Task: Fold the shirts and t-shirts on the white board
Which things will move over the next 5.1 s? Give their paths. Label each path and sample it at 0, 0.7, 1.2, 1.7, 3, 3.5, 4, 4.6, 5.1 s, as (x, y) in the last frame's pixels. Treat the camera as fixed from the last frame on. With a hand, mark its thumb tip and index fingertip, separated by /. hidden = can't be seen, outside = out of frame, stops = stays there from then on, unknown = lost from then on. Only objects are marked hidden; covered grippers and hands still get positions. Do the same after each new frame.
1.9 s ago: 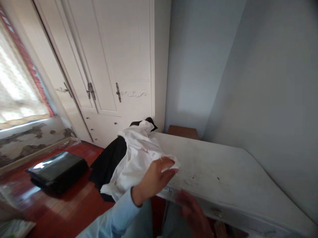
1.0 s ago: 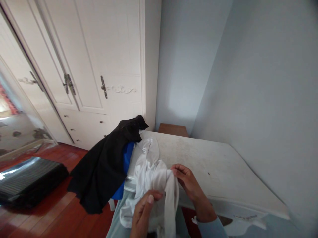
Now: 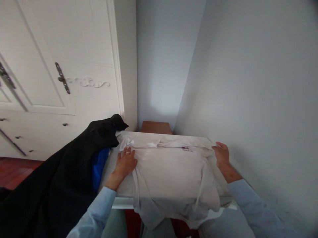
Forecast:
white t-shirt with red leaf logo: (170, 177) (167, 178) (170, 176) (173, 176) (164, 176) (164, 177) (163, 178) (163, 177) (161, 176)
left hand: (133, 159)/(133, 152) (140, 153)/(137, 146) (129, 143)/(131, 142) (127, 135)/(128, 136) (132, 134)/(132, 133) (152, 151)/(149, 143) (150, 148)/(148, 144) (150, 147)/(146, 141) (151, 145)/(147, 138)
right hand: (209, 146)/(211, 143) (178, 142)/(177, 142) (186, 142)/(185, 140) (201, 143)/(199, 145) (190, 139)/(189, 141) (185, 145)/(182, 145) (166, 143)/(166, 141) (166, 135)/(165, 136) (159, 143)/(158, 139)

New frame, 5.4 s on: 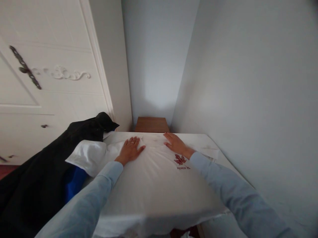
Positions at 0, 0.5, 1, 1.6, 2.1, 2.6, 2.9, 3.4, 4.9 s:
left hand: (144, 146)/(139, 139) (140, 144)/(137, 137) (140, 144)/(137, 137) (140, 144)/(138, 137) (140, 145)/(137, 137) (135, 141)/(134, 135) (134, 153)/(132, 144) (120, 150)/(120, 144) unknown
right hand: (165, 143)/(163, 135) (207, 154)/(205, 152) (210, 141)/(209, 143) (219, 140)/(212, 137) (190, 150)/(188, 144) (192, 149)/(191, 143) (170, 147)/(170, 139) (176, 147)/(175, 142) (176, 148)/(175, 142)

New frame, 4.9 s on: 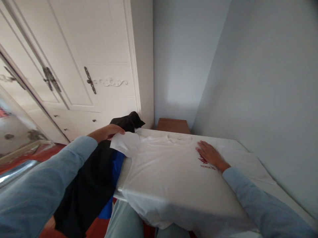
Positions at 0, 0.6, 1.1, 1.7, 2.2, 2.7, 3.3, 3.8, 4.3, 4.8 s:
right hand: (198, 149)/(197, 144) (198, 149)/(196, 144) (198, 149)/(197, 144) (198, 148)/(197, 143) (199, 149)/(198, 143) (180, 145)/(178, 139) (183, 147)/(180, 139) (225, 193)/(217, 175) (259, 229)/(252, 221) outside/(225, 236)

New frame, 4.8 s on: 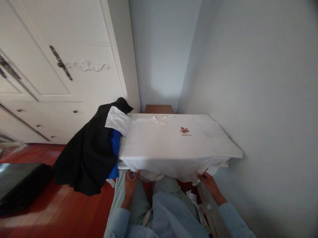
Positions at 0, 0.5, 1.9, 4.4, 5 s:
left hand: (139, 171)/(136, 169) (127, 175)/(128, 179) (159, 124)/(155, 119) (167, 130)/(166, 124) (168, 130)/(167, 125)
right hand: (197, 173)/(198, 174) (209, 179)/(208, 178) (165, 122)/(166, 118) (206, 108)/(207, 105) (189, 132)/(187, 126)

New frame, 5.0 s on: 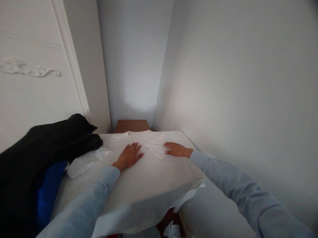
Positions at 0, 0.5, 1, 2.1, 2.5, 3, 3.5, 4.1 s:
left hand: (142, 154)/(141, 147) (142, 154)/(141, 147) (143, 154)/(141, 147) (143, 154)/(141, 147) (143, 154)/(141, 147) (143, 154)/(141, 147) (143, 154)/(141, 147) (135, 156)/(133, 148)
right hand: (166, 154)/(163, 146) (165, 140)/(163, 138) (166, 139)/(166, 135) (166, 137)/(165, 134) (161, 145)/(160, 140) (148, 152)/(147, 144) (162, 158)/(159, 150) (171, 160)/(168, 152)

